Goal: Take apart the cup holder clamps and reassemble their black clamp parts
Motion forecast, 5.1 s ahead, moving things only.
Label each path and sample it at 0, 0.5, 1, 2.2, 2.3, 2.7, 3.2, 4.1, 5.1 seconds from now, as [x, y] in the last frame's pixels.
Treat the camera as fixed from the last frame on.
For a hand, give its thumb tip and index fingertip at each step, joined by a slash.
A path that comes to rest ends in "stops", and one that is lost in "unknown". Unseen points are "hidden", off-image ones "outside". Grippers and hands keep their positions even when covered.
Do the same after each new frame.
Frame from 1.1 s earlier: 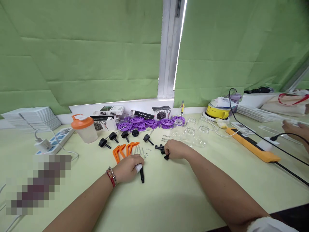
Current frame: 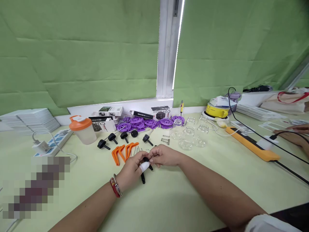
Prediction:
left hand: [149, 163]/[151, 158] [149, 166]/[152, 161] [150, 168]/[152, 164] [151, 168]/[152, 165] [151, 169]/[152, 165] [152, 169]/[150, 171] [152, 169]/[150, 171] [152, 169]/[153, 168] [152, 168]/[153, 168]
right hand: [151, 160]/[149, 160] [169, 142]/[166, 143] [169, 144]/[166, 145] [164, 142]/[162, 145] [159, 145]/[158, 147] [151, 162]/[149, 164] [151, 163]/[148, 164] [170, 139]/[165, 135] [170, 140]/[167, 140]

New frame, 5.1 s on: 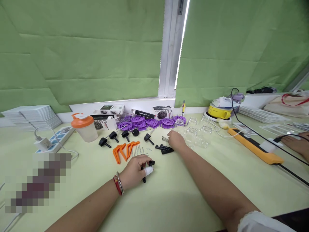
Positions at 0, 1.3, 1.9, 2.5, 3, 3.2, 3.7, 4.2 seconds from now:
black clamp arm: [151, 163] [151, 163] [151, 163] [150, 163] [149, 164] [150, 164] [149, 165] [152, 174]
small metal spring: hidden hidden [164, 143] [155, 156] [151, 158] hidden hidden hidden
left hand: [153, 168]/[153, 168] [152, 168]/[153, 167] [152, 167]/[153, 167] [152, 167]/[152, 167] [151, 167]/[149, 169] [152, 167]/[149, 169] [151, 167]/[147, 170] [144, 171]/[143, 165]
right hand: [171, 140]/[168, 140] [176, 145]/[171, 145] [169, 146]/[163, 142] [155, 156]/[155, 150] [151, 158]/[152, 154] [151, 160]/[151, 156] [153, 165]/[151, 164] [152, 166]/[151, 165]

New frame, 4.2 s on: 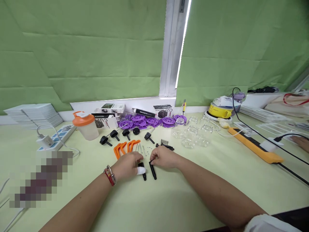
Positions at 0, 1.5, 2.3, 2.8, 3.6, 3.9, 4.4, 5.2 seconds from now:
black clamp arm: [153, 171] [146, 179] stops
black clamp arm: hidden [165, 152] [148, 165] stops
left hand: [144, 169]/[143, 163] [144, 158]/[145, 158] [153, 168]/[155, 166] [155, 171]/[156, 170] [155, 172]/[156, 170] [155, 172]/[156, 172] [154, 170]/[153, 172] [154, 171]/[152, 173]
right hand: [152, 163]/[151, 163] [169, 155]/[167, 153] [168, 140]/[165, 141] [171, 142]/[169, 142] [172, 143]/[169, 143] [173, 142]/[170, 143] [155, 160]/[152, 162] [155, 164]/[151, 165]

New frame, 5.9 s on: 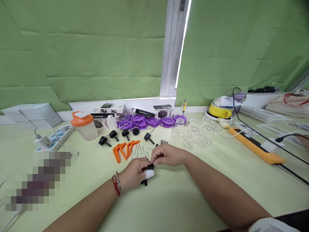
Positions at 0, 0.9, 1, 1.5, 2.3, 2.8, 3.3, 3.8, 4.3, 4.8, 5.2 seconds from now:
small metal spring: hidden hidden hidden hidden [168, 138] [167, 135] [154, 160] [153, 161] [156, 162] [156, 160] [153, 163]
right hand: [154, 162]/[152, 163] [169, 141]/[165, 141] [169, 141]/[165, 141] [171, 141]/[167, 141] [173, 142]/[168, 142] [171, 138]/[168, 136] [160, 157]/[154, 158] [159, 159]/[152, 159] [164, 161]/[153, 165] [162, 162]/[149, 159] [156, 166]/[151, 163]

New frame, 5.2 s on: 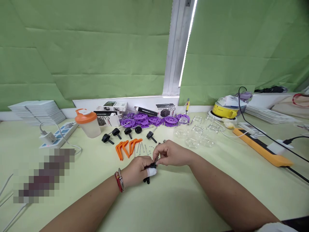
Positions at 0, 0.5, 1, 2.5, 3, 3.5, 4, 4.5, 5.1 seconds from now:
black clamp arm: [153, 166] [152, 165] [152, 165] [156, 168] [154, 171] [154, 174] [154, 176] [156, 179] [156, 179]
left hand: [158, 171]/[153, 174] [158, 171]/[153, 174] [157, 170]/[154, 174] [148, 163]/[147, 160] [147, 172]/[150, 167] [148, 174]/[148, 172] [148, 175]/[148, 171] [149, 162]/[147, 163] [147, 161]/[147, 163]
right hand: [159, 164]/[154, 161] [157, 166]/[154, 162] [157, 166]/[154, 165] [157, 163]/[158, 162] [155, 164]/[155, 164] [154, 166]/[154, 165] [154, 167]/[153, 165] [169, 147]/[168, 147] [163, 151]/[162, 149]

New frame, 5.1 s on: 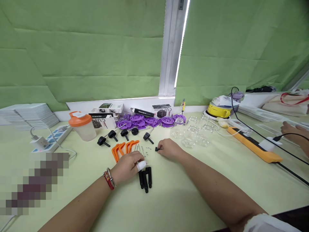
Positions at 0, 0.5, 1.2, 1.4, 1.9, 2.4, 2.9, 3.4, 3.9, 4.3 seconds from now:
black clamp arm: [158, 149] [153, 164] [154, 170] [155, 169] [155, 169] [155, 169] [153, 168] stops
left hand: [144, 163]/[144, 165] [149, 164]/[152, 156] [155, 171]/[157, 172] [155, 172]/[157, 172] [155, 172]/[157, 173] [155, 173]/[157, 173] [154, 171]/[156, 172] [155, 170]/[155, 171] stops
right hand: [160, 152]/[159, 150] [152, 164]/[151, 162] [167, 147]/[167, 145] [167, 149]/[165, 147] [166, 145]/[165, 146] [166, 145]/[165, 147] [166, 145]/[165, 147] [159, 157]/[157, 158] [157, 164]/[154, 165] [157, 164]/[154, 164]

